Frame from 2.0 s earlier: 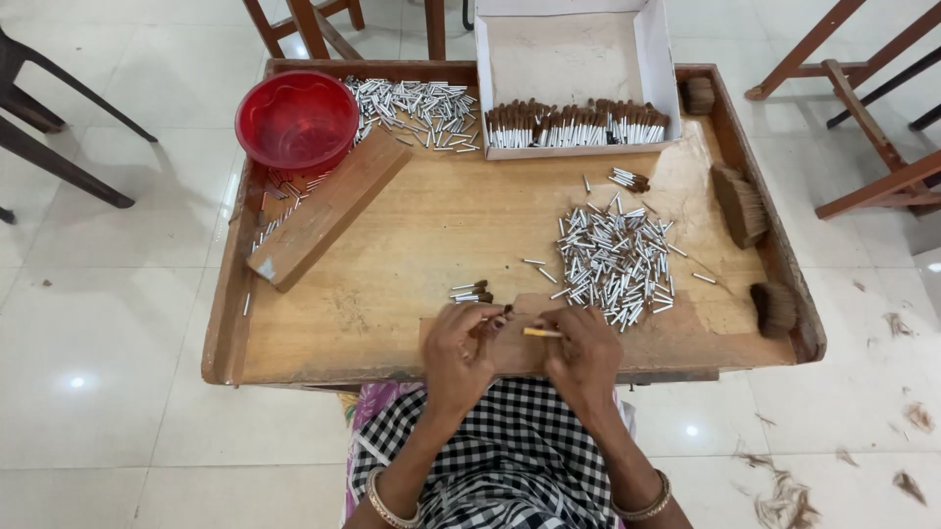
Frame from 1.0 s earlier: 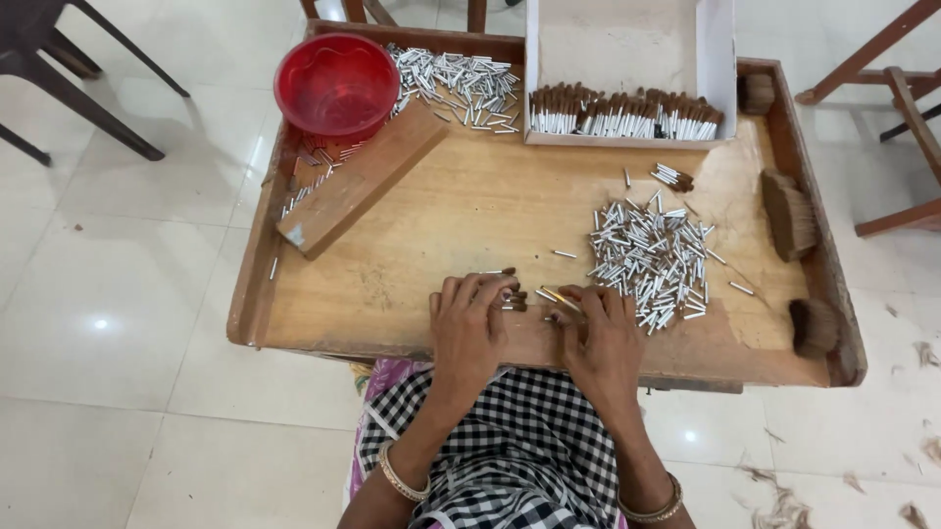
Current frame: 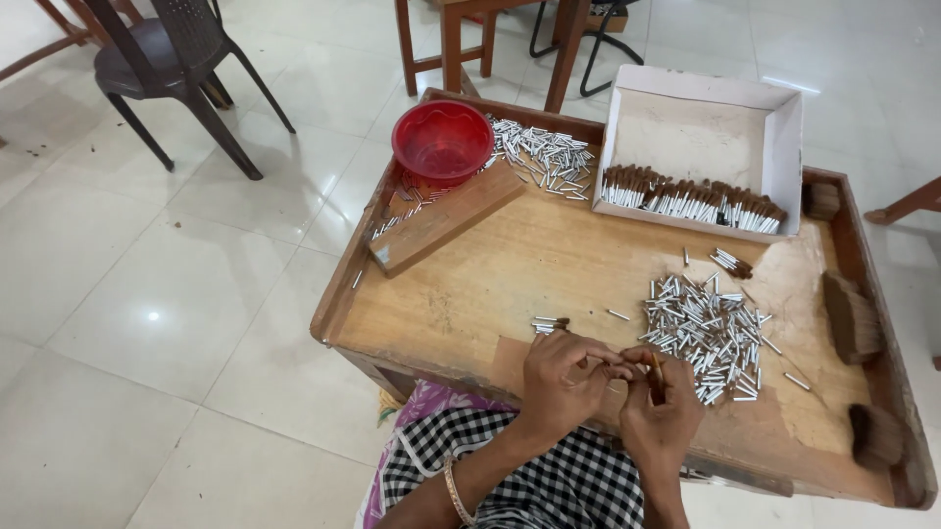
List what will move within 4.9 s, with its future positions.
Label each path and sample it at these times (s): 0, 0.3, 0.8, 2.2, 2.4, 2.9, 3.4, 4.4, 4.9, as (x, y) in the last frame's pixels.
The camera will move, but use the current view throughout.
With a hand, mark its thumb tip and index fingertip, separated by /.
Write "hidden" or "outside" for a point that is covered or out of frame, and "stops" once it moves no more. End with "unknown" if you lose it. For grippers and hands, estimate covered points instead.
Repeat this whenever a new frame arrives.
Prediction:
thin yellow stick tool: (656, 370) (644, 370) (637, 380) (643, 403) (616, 362) (659, 397) (649, 402) (693, 421) (622, 433)
silver ferrule with brown bristles: (617, 364) (598, 342) (612, 351) (588, 357) (572, 348) (561, 350) stops
silver ferrule with brown bristles: hidden (613, 371) (613, 371) (613, 371) (611, 371) (621, 373) (620, 381) (633, 398) (613, 379)
left hand: (619, 364)/(611, 354) (611, 352)/(608, 346) (613, 360)/(612, 358) (579, 363)/(591, 354) (553, 344)/(568, 323) (629, 381)/(628, 374) (629, 385)/(628, 384) (621, 408)/(642, 395) (617, 390)/(623, 397)
right hand: (635, 371)/(636, 352) (661, 392)/(654, 374) (666, 400)/(657, 379) (645, 401)/(641, 385) (637, 387)/(632, 367) (683, 419)/(676, 398) (675, 425)/(667, 402) (662, 401)/(647, 393) (632, 417)/(628, 408)

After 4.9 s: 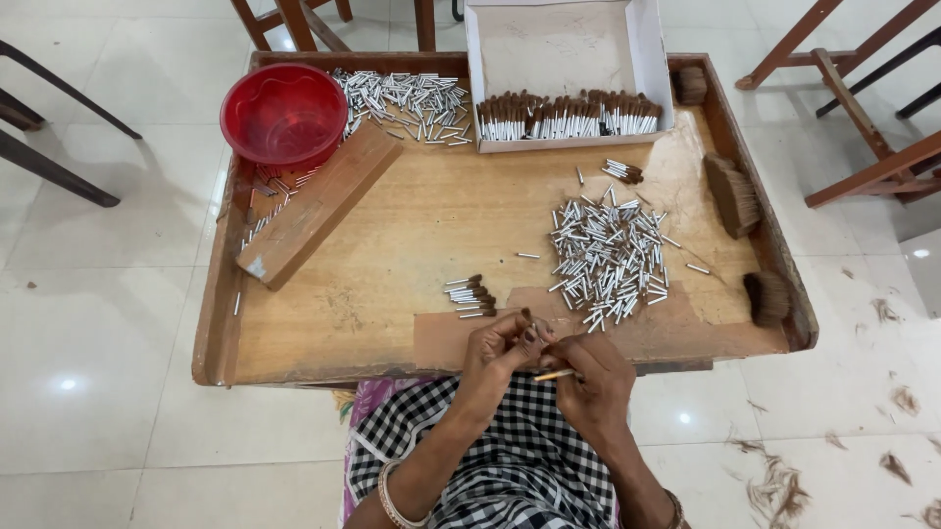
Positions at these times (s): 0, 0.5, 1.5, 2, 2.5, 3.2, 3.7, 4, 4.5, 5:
thin yellow stick tool: (554, 375) (555, 359) (557, 327) (568, 338) (577, 348) (553, 337) (559, 327) (569, 326) (626, 353) (552, 367)
silver ferrule with brown bristles: (534, 326) (506, 309) hidden hidden hidden hidden hidden hidden hidden hidden
silver ferrule with brown bristles: (528, 256) (528, 256) (524, 314) (549, 330) (544, 330) hidden hidden hidden hidden hidden
silver ferrule with brown bristles: hidden hidden hidden hidden hidden hidden (526, 313) (533, 315) (552, 334) (525, 320)
left hand: (540, 336)/(547, 340) (501, 321)/(506, 309) (537, 320)/(536, 314) (554, 340)/(552, 326) (546, 334)/(559, 336) (535, 325)/(547, 310) (539, 318)/(537, 318) (534, 318)/(537, 312) (553, 349)/(560, 337) (537, 338)/(543, 335)
right hand: (560, 355)/(555, 350) (553, 293)/(544, 276) (582, 335)/(571, 322) (567, 332)/(567, 316) (553, 342)/(563, 329) (577, 327)/(565, 312) (586, 339)/(576, 324) (578, 335)/(571, 326) (568, 330)/(565, 327) (560, 348)/(558, 344)

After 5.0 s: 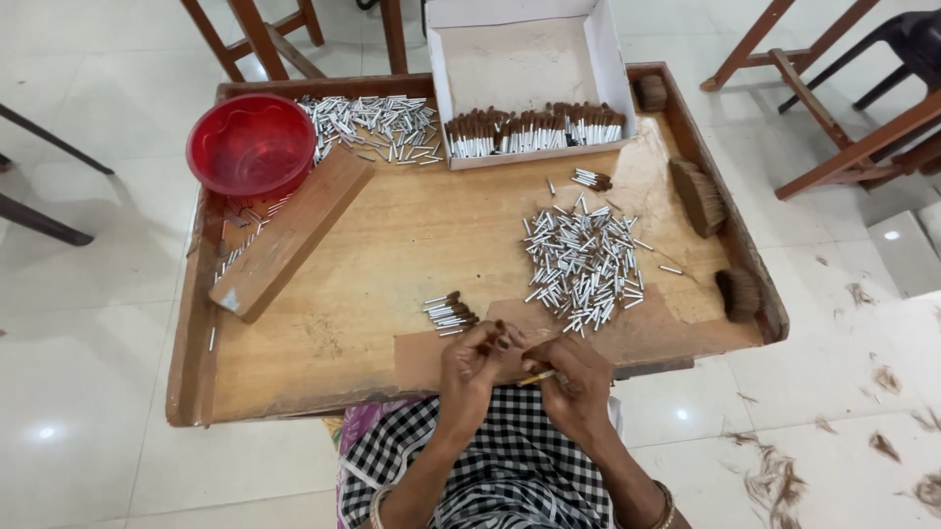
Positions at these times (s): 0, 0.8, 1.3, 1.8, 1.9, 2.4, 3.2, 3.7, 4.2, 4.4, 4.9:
thin yellow stick tool: (537, 378) (597, 171) (443, 242) (447, 274) (449, 270) (451, 272) (432, 252) (441, 252) (443, 266) (440, 250) (484, 330)
small bunch of brush heads: (591, 179) (594, 182) (436, 254) (421, 253) (423, 252) (424, 245) (422, 242) (423, 239) hidden hidden hidden
silver ferrule with brown bristles: (506, 334) (466, 335) hidden hidden hidden hidden hidden hidden hidden hidden hidden
left hand: (519, 351)/(524, 347) (457, 344)/(459, 327) (471, 333)/(441, 288) (463, 337)/(449, 308) (462, 338)/(449, 308) (467, 334)/(446, 303) (473, 329)/(429, 286) (475, 325)/(427, 280) (476, 328)/(425, 282) (477, 329)/(424, 283) (462, 326)/(407, 281)
right hand: (543, 358)/(541, 355) (604, 186)/(605, 178) (467, 250)/(457, 241) (458, 273)/(437, 261) (463, 274)/(439, 258) (463, 276)/(445, 258) (447, 258)/(427, 243) (450, 259)/(435, 240) (455, 264)/(441, 261) (448, 253)/(429, 234) (493, 331)/(474, 319)

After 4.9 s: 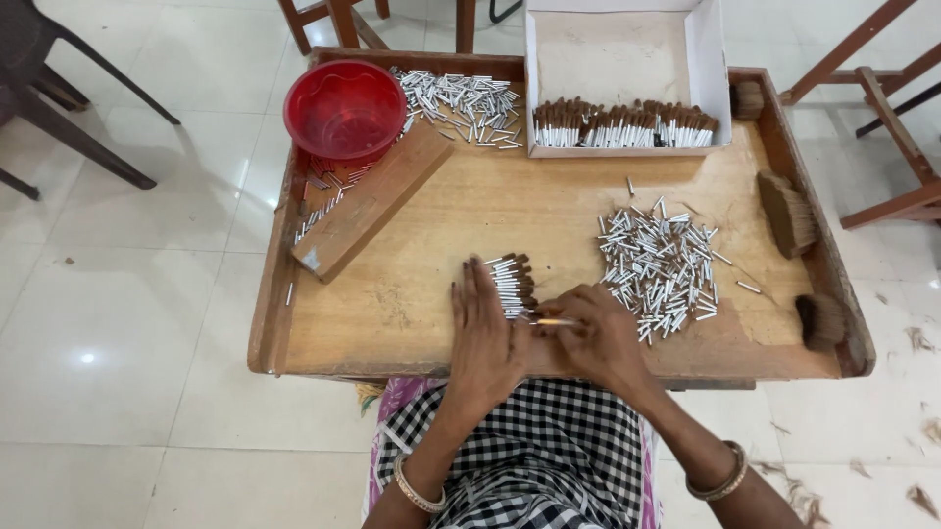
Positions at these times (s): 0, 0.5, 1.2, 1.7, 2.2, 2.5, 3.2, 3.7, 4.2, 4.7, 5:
thin yellow stick tool: (553, 322) (600, 288) (626, 304) (647, 317) (621, 344) (655, 336) (619, 308) (599, 292) (633, 306) (618, 326) (631, 320)
silver ferrule with brown bristles: hidden hidden (628, 322) (594, 319) (591, 333) (609, 331) (597, 346) (570, 314) hidden hidden hidden
left hand: (533, 315)/(483, 263) (472, 298)/(468, 259) (611, 321)/(619, 311) (592, 320)/(597, 314) (601, 336)/(599, 328) (603, 342)/(607, 325) (604, 359)/(610, 362) (574, 317)/(578, 303) (593, 315)/(597, 306) (601, 317)/(596, 313) (591, 318)/(594, 307)
right hand: (561, 324)/(545, 310) (610, 297)/(611, 277) (641, 330)/(650, 304) (643, 341)/(651, 319) (643, 354)/(635, 338) (635, 340)/(633, 320) (603, 365)/(608, 360) (631, 307)/(617, 289) (645, 324)/(647, 303) (647, 340)/(638, 321) (632, 331)/(631, 318)

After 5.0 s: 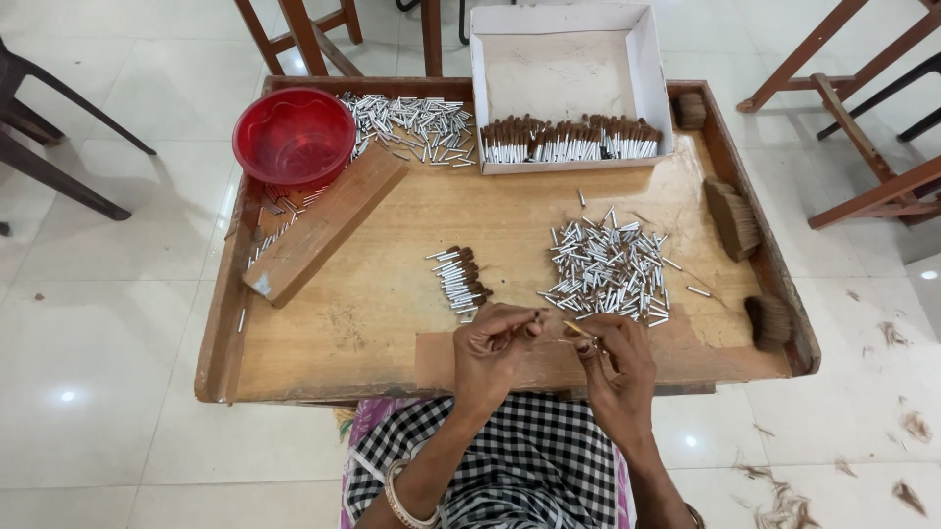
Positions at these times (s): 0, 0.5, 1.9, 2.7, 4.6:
thin yellow stick tool: (578, 329) (618, 355) (573, 323) (577, 346) (579, 315)
silver ferrule with brown bristles: (534, 317) (552, 338) hidden hidden hidden
left hand: (539, 328)/(540, 318) (551, 351)/(559, 345) (539, 326)/(536, 321) (533, 340)/(533, 331) unknown

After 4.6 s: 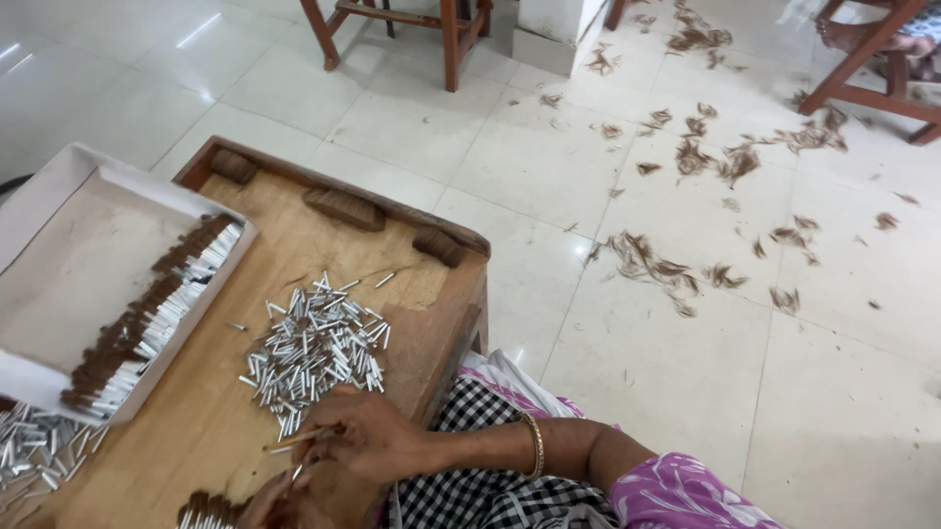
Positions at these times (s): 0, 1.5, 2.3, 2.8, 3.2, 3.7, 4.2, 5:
thin yellow stick tool: (291, 438) (418, 438) hidden hidden (298, 498) (305, 494) hidden hidden
silver ferrule with brown bristles: hidden hidden (293, 528) (294, 520) (262, 523) outside (299, 495) (296, 497)
right hand: (334, 451)/(303, 439) (394, 449)/(384, 444) (344, 484)/(314, 476) (307, 500)/(289, 488) (327, 470)/(300, 482) (336, 466)/(304, 480) (316, 472)/(309, 467) (324, 490)/(323, 487)

